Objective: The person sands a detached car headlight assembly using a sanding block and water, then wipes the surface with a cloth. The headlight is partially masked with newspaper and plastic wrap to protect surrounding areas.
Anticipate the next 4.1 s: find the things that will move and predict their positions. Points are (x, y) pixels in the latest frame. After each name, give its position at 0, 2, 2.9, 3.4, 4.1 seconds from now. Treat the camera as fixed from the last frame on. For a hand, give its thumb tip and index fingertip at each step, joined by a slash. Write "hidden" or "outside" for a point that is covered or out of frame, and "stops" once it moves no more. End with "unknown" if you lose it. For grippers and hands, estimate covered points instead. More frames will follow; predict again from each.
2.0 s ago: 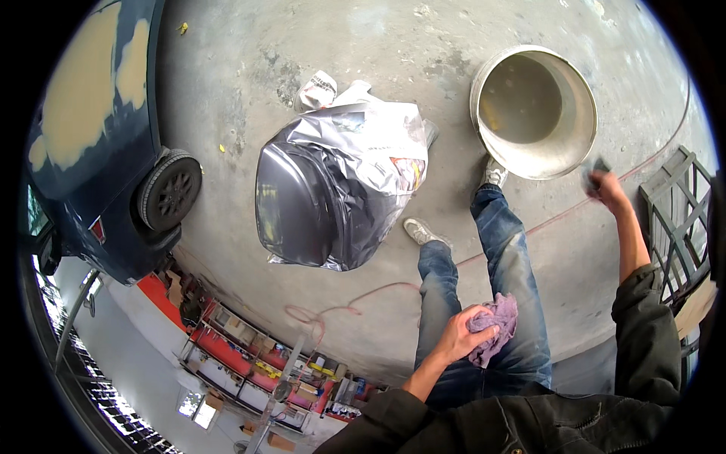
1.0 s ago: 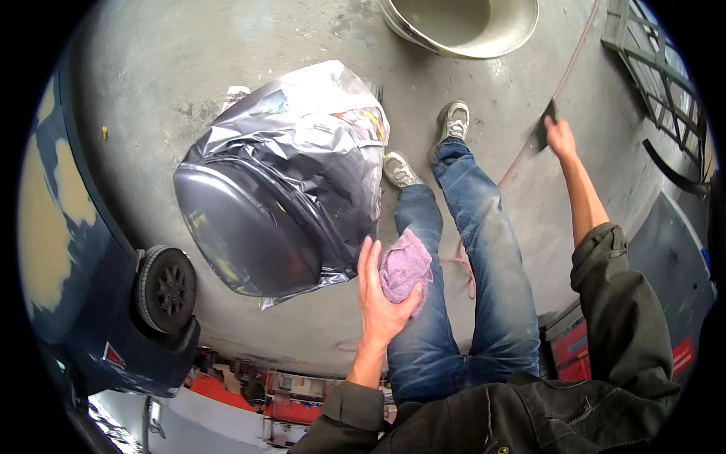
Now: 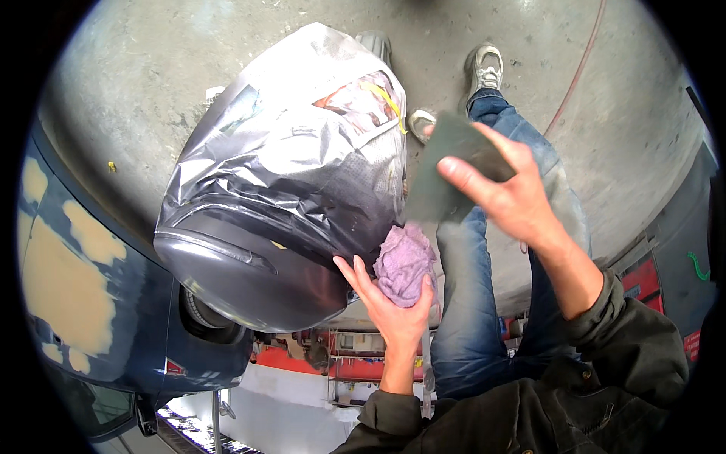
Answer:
dark green sandpaper sheet: (456, 168) (468, 68) (340, 267) (307, 312) (314, 306)
purple cloth: (405, 264) (404, 264) (412, 246) (408, 266) (410, 268)
left hand: (425, 279)/(357, 254) (426, 282)/(375, 255) (429, 283)/(374, 260) (430, 283)/(379, 259) (431, 291)/(378, 266)
right hand: (444, 165)/(443, 138) (471, 79)/(477, 63) (344, 273)/(363, 272) (318, 315)/(292, 263) (307, 328)/(288, 254)

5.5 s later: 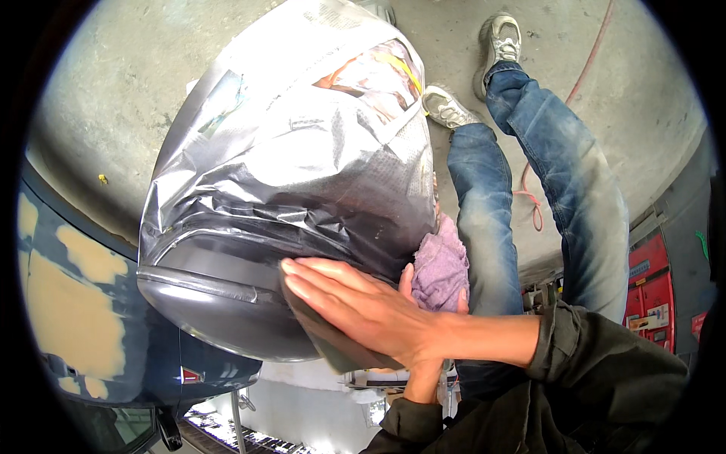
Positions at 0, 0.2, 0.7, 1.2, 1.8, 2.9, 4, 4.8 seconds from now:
dark green sandpaper sheet: (327, 329) (346, 331) (315, 348) (337, 351) (328, 347) (335, 344) (322, 338) (322, 353)
right hand: (347, 335)/(298, 276) (356, 332)/(309, 278) (332, 336)/(283, 285) (352, 332)/(311, 289) (347, 330)/(303, 283) (351, 333)/(299, 284) (349, 327)/(293, 270) (336, 331)/(296, 287)

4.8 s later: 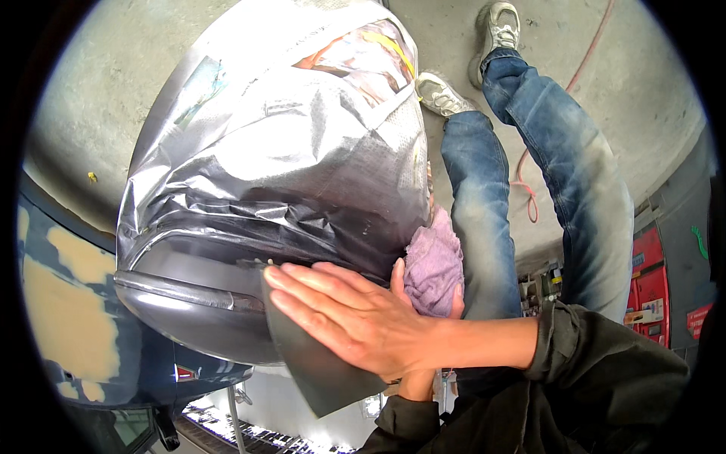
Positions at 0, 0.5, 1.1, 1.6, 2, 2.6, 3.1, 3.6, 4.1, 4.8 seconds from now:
dark green sandpaper sheet: (312, 354) (299, 357) (356, 335) hidden hidden hidden hidden hidden hidden hidden
purple cloth: (432, 266) (432, 266) (432, 261) (436, 279) (524, 310) (498, 183) (466, 188) (400, 217) (372, 198) (379, 202)
left hand: (459, 288)/(395, 261) (460, 288)/(396, 263) (457, 291)/(400, 271) (454, 296)/(397, 283) (542, 315)/(478, 271) (495, 235)/(455, 198) (481, 262)/(445, 250) (466, 255)/(407, 266) (416, 244)/(373, 253) (421, 244)/(374, 256)
right hand: (324, 335)/(278, 290) (313, 336)/(267, 293) (381, 372)/(322, 296) unknown

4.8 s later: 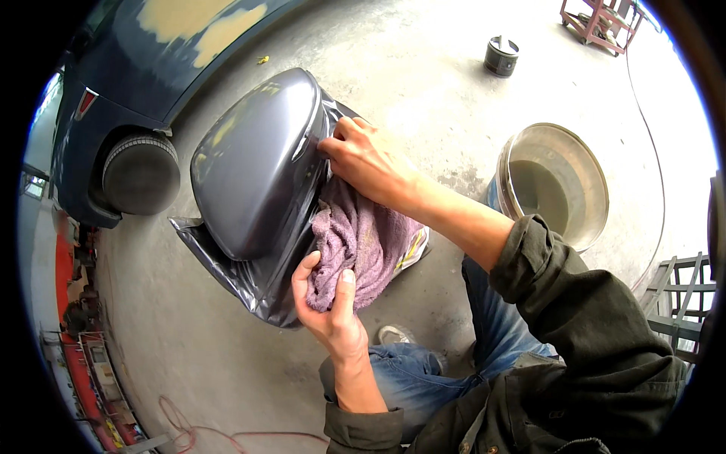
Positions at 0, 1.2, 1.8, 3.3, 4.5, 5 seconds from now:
purple cloth: (361, 241) (366, 271) (359, 280) (352, 311) (369, 270) (352, 279)
left hand: (346, 276)/(319, 252) (344, 300)/(316, 270) (337, 304)/(309, 275) (282, 382)/(256, 364) (342, 290)/(332, 275) (342, 292)/(332, 276)
right hand: (337, 159)/(330, 147) (310, 213)/(305, 207) (307, 205)/(305, 199) (421, 245)/(409, 239) (316, 190)/(315, 175) (325, 213)/(313, 194)

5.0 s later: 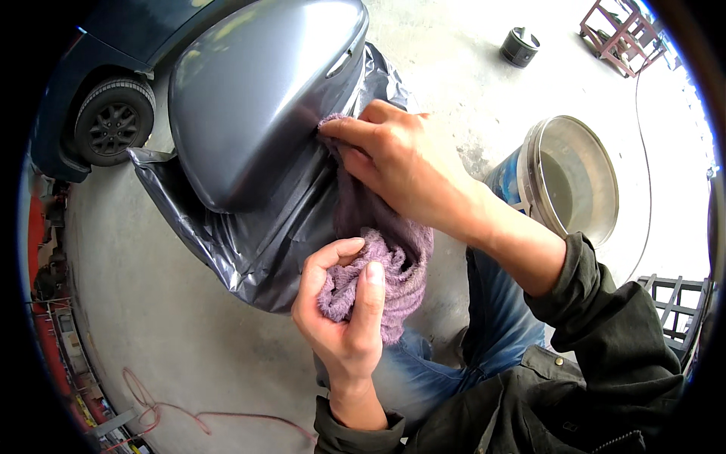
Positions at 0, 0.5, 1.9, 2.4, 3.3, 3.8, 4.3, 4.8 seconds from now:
purple cloth: (380, 250) (365, 281) (340, 312) (418, 178) (339, 212) (260, 151) (264, 162) (389, 12)
left hand: (367, 268)/(353, 245) (355, 276)/(339, 255) (278, 343)/(252, 298) (230, 312)/(224, 284) (214, 271)/(191, 254) (236, 265)/(214, 244) (220, 255)/(189, 247) (226, 243)/(197, 220)
right hand: (347, 157)/(334, 130) (313, 171)/(312, 155) (313, 246)/(302, 224) (441, 176)/(420, 140) (339, 211)/(301, 166) (305, 189)/(243, 141) (324, 213)/(224, 169) outside

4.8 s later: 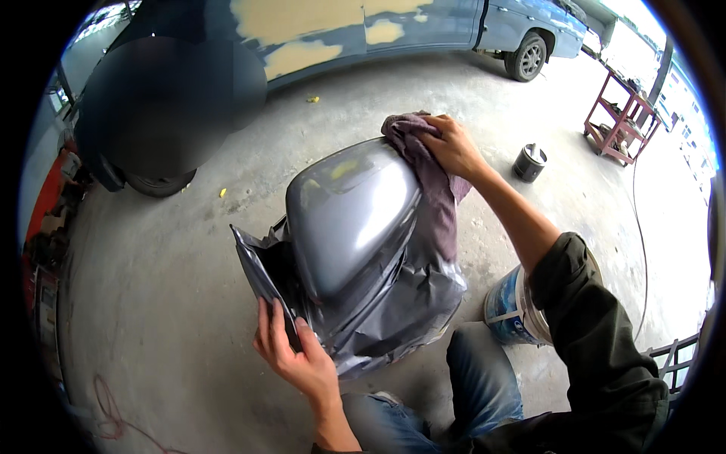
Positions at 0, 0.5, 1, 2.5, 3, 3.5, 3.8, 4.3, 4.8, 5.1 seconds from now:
purple cloth: (431, 170) (343, 267) (344, 279) (354, 297) (349, 298) (375, 221) (398, 208) (315, 358) (566, 310) (578, 280)
left hand: (293, 325)/(272, 303) (313, 337)/(288, 319) (317, 347)/(300, 326) (325, 351)/(306, 323) (330, 364)/(306, 328) (313, 363)/(292, 339) (312, 382)/(281, 345) (315, 390)/(275, 345) (315, 441)/(283, 389) (317, 449)/(298, 424)
right hand: (408, 141)/(404, 125) (322, 329)/(309, 312) (311, 290)/(315, 278) (325, 314)/(340, 287) (343, 310)/(318, 296) (409, 233)/(374, 194) (425, 201)/(425, 173) (337, 389)/(346, 366) (594, 324)/(579, 295) (609, 298)/(595, 273)

